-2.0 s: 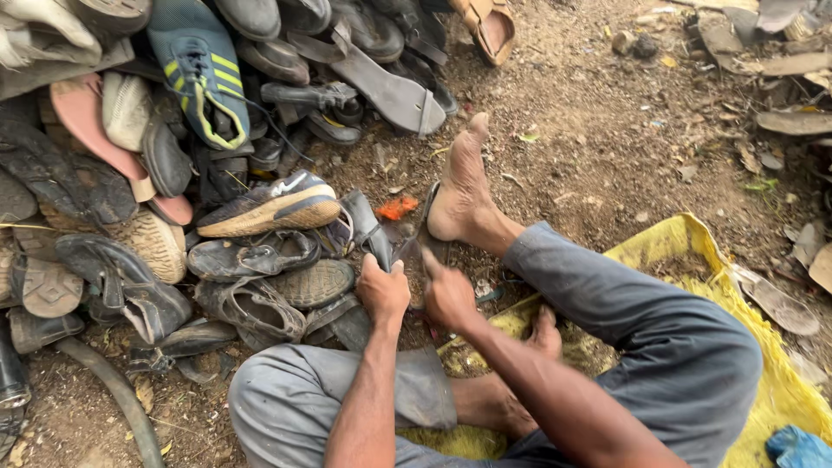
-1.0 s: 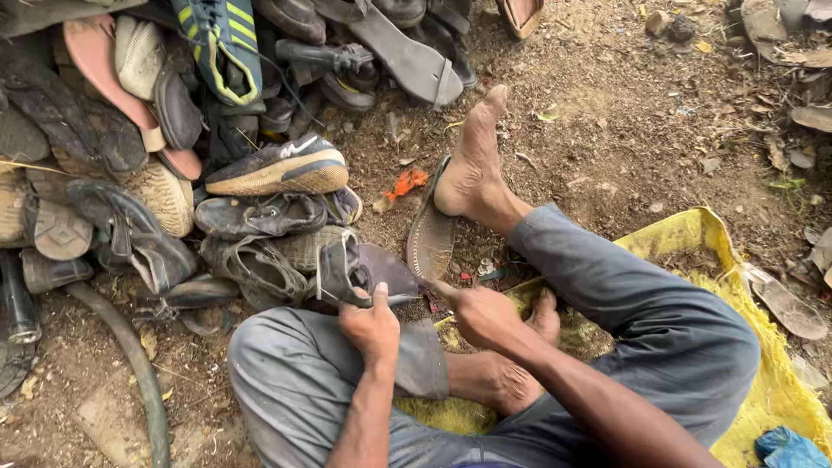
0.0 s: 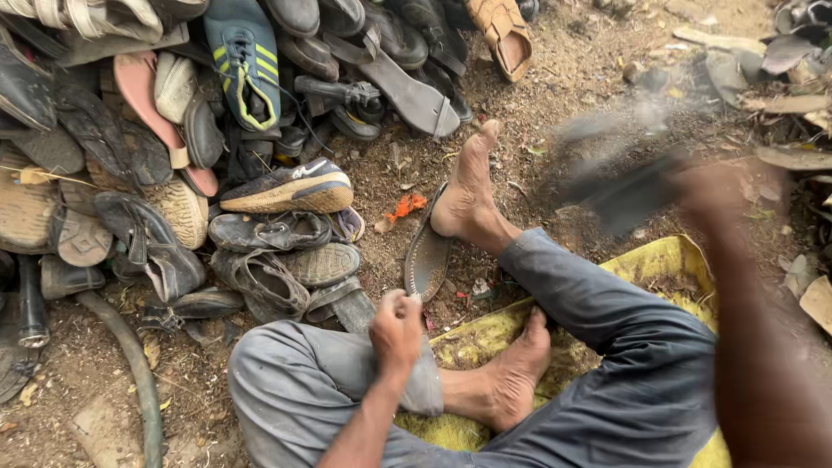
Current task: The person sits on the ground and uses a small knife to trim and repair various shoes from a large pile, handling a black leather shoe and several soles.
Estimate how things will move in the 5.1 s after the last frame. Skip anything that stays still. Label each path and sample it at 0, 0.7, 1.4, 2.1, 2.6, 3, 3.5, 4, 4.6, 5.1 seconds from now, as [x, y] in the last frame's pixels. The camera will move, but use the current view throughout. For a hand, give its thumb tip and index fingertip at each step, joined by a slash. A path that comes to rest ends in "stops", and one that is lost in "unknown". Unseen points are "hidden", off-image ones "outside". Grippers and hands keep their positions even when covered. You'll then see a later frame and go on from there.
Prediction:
yellow-handled knife: [483, 267] [524, 253] [484, 270] [496, 270] [450, 266] [420, 243] [419, 256] [416, 274] [407, 293] [449, 304]
brown stitched sole: [426, 256] [417, 271] hidden hidden hidden hidden hidden hidden hidden hidden
dusty black strapped sandal: [261, 282] [261, 282] [243, 281] [395, 233] [412, 227] [407, 232] [405, 234] [407, 233] [411, 232] [420, 232]
left hand: [415, 300]/[409, 298] [392, 287]/[392, 300] [279, 296]/[256, 312] [406, 274]/[390, 258] [394, 243]/[392, 250] [393, 247]/[397, 253] [399, 248]/[394, 244] [399, 247]/[392, 240] [401, 244]/[391, 231] [448, 277]/[441, 281]
right hand: [478, 283]/[475, 279] [515, 287]/[514, 285] [481, 297]/[485, 298] [496, 294]/[498, 299] [462, 283]/[465, 277] [433, 262]/[430, 253] [427, 267]/[424, 282] [415, 272]/[419, 281] [409, 297]/[412, 298] [453, 309]/[446, 318]

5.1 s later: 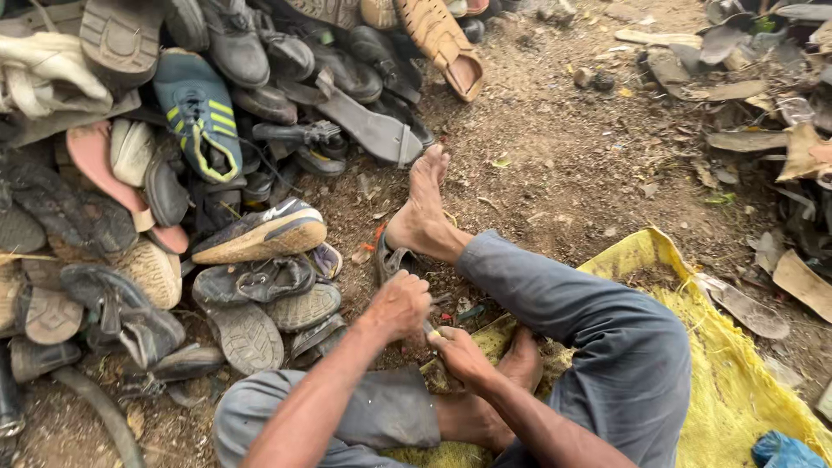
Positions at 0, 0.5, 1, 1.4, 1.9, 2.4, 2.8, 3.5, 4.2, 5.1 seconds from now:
yellow-handled knife: [430, 331] [439, 340] [426, 342] [421, 342] [434, 334] [418, 327] [408, 315] [436, 286] [423, 333] [433, 335]
dusty black strapped sandal: [394, 261] [411, 275] [414, 276] [416, 278] [423, 274] [422, 273] [421, 272] [431, 278] [403, 271] [404, 272]
left hand: [425, 304]/[418, 309] [437, 292]/[424, 298] [437, 292]/[427, 300] [432, 279]/[420, 294] [433, 310]/[422, 307] [430, 288]/[423, 284] [421, 263]/[417, 257] [421, 284]/[416, 290] [402, 281]/[400, 280] [424, 295]/[409, 278]
right hand: [435, 336]/[429, 346] [439, 343]/[445, 354] [424, 347]/[426, 362] [416, 343]/[418, 359] [436, 344]/[435, 357] [415, 341]/[411, 357] [401, 318]/[396, 336] [442, 298]/[447, 314] [424, 339]/[429, 352] [431, 342]/[436, 359]

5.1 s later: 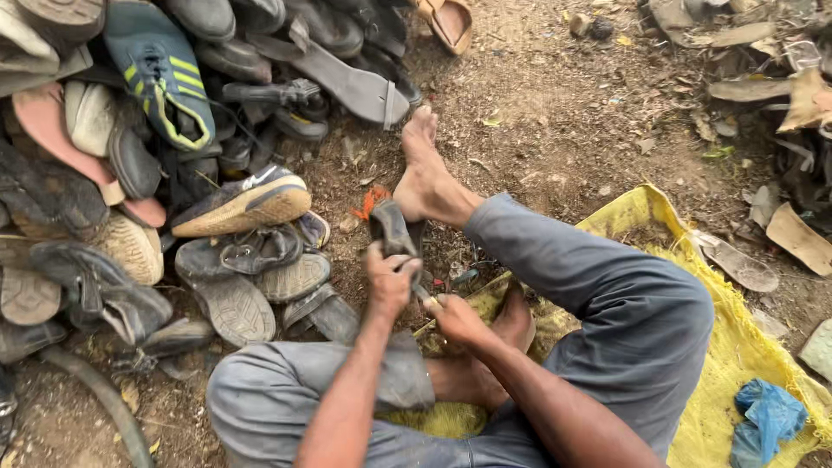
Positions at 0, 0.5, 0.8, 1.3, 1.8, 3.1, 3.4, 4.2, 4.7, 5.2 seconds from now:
yellow-handled knife: [426, 299] [432, 314] [421, 328] [413, 241] [401, 271] [448, 266] [437, 273] [416, 269] [498, 195] [557, 166]
dusty black strapped sandal: [394, 237] [404, 243] [384, 232] [378, 231] [369, 258] [384, 246] [390, 245] [386, 284] [481, 250] hidden
dark flat sandal sole: hidden hidden [414, 250] [414, 250] [414, 250] [414, 250] [414, 250] [414, 250] [414, 250] [395, 261]
left hand: [416, 260]/[400, 243] [416, 263]/[420, 262] [388, 248]/[399, 252] [399, 256]/[386, 260] [386, 275]/[378, 287] [419, 262]/[382, 247] [441, 282]/[398, 259] [400, 314]/[379, 301] [464, 336]/[438, 296] [385, 275]/[392, 284]
right hand: [424, 307]/[430, 322] [429, 317]/[432, 333] [423, 341]/[425, 353] [420, 252]/[410, 236] [412, 282]/[404, 276] [470, 294]/[456, 261] [441, 281]/[434, 263] [417, 295]/[417, 292] [461, 225]/[467, 226] [500, 211]/[501, 225]

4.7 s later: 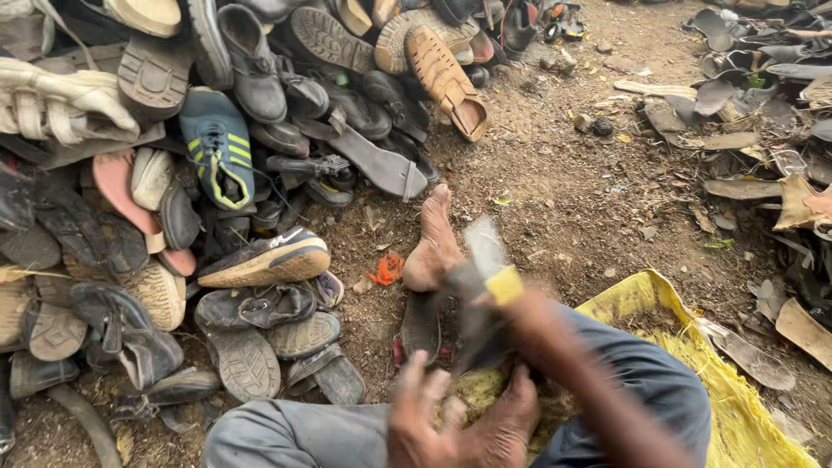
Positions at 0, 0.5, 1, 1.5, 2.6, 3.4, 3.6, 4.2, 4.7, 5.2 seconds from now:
yellow-handled knife: [495, 268] [549, 245] [449, 301] [452, 310] [449, 305] [461, 312] [458, 306] [464, 331] [457, 328] [450, 325]
dark flat sandal sole: [421, 325] [398, 324] hidden hidden hidden hidden hidden hidden hidden hidden
worn grey-soled shoe: [244, 361] [244, 361] [244, 361] [243, 355] [407, 324] [392, 323] [393, 320] [394, 324] [390, 326] [386, 322]
left hand: [458, 402]/[434, 360] [387, 338]/[393, 349] outside/[152, 458] [248, 343]/[202, 358] [378, 331]/[377, 326] [414, 307]/[398, 292] [409, 307]/[399, 289] [402, 305]/[407, 297] [401, 311]/[407, 295] [419, 318]/[439, 301]
right hand: [460, 293]/[466, 295] [497, 282]/[498, 296] [444, 327]/[445, 328] [453, 341]/[455, 332] [451, 325]/[456, 327] [467, 319]/[464, 307] [467, 318]/[464, 306] [480, 341]/[471, 329] [468, 341]/[459, 330] [470, 349]/[459, 331]

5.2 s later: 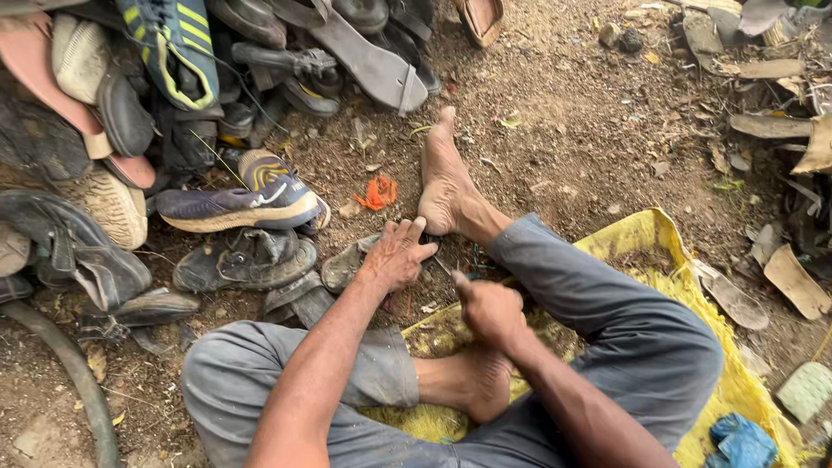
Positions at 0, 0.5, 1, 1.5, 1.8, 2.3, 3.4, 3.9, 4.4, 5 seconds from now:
yellow-handled knife: [449, 272] [447, 273] [432, 305] [406, 296] [393, 312] [415, 308] [399, 317] [413, 314] [414, 313] [406, 325]
worn grey-soled shoe: [377, 259] [379, 261] [385, 259] [383, 259] [377, 259] [376, 264] [400, 262] [402, 267] [401, 268] [401, 260]
left hand: [416, 261]/[439, 245] [420, 249]/[429, 250] [428, 251]/[429, 249] [428, 248]/[429, 245] [428, 251]/[427, 243] [423, 251]/[399, 223] [410, 234]/[402, 241] [402, 229]/[396, 256] [400, 227]/[398, 245] [399, 223]/[394, 245]
right hand: [469, 298]/[457, 277] [450, 281]/[447, 267] [439, 315]/[443, 300] [407, 307]/[404, 295] [396, 325]/[387, 315] [415, 312]/[414, 300] [399, 330]/[402, 325] [410, 314]/[421, 322] [414, 317]/[423, 324] [405, 333]/[416, 333]

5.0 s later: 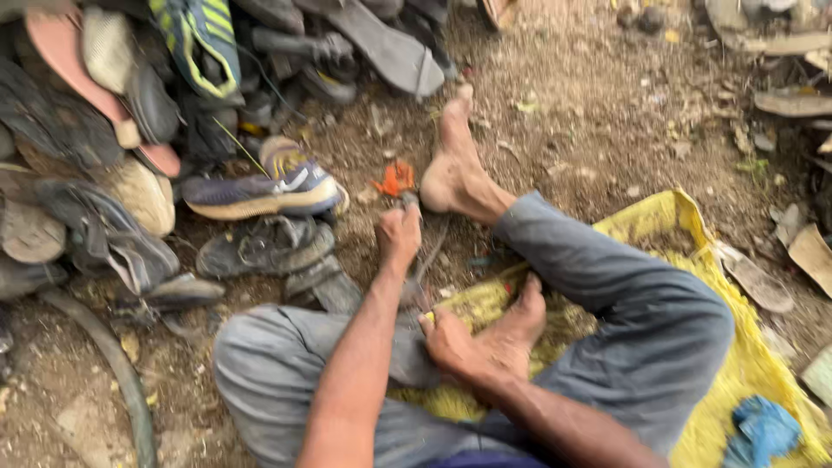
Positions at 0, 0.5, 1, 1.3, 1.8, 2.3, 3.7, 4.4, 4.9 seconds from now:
yellow-handled knife: [425, 311] [438, 310] [444, 310] [447, 321] [449, 303] [457, 316] [466, 324] [454, 311] [473, 309]
worn grey-soled shoe: [419, 247] [420, 258] [423, 257] [428, 257] [432, 255] [437, 254] [455, 260] [441, 253] [417, 263]
left hand: [416, 211]/[411, 233] [422, 307]/[413, 292] [425, 284]/[408, 283] [457, 269]/[409, 238] [442, 243]/[430, 235] [443, 238]/[437, 240] [434, 230]/[440, 243] [410, 234]/[418, 250] [380, 247]/[389, 259]
right hand: [425, 318]/[435, 319] [436, 314]/[439, 311] [446, 312]/[445, 313] [446, 323]/[448, 320] [447, 306]/[456, 308] [457, 312]/[461, 316] [464, 330]/[467, 333] [451, 317]/[450, 321] [471, 321]/[475, 299]

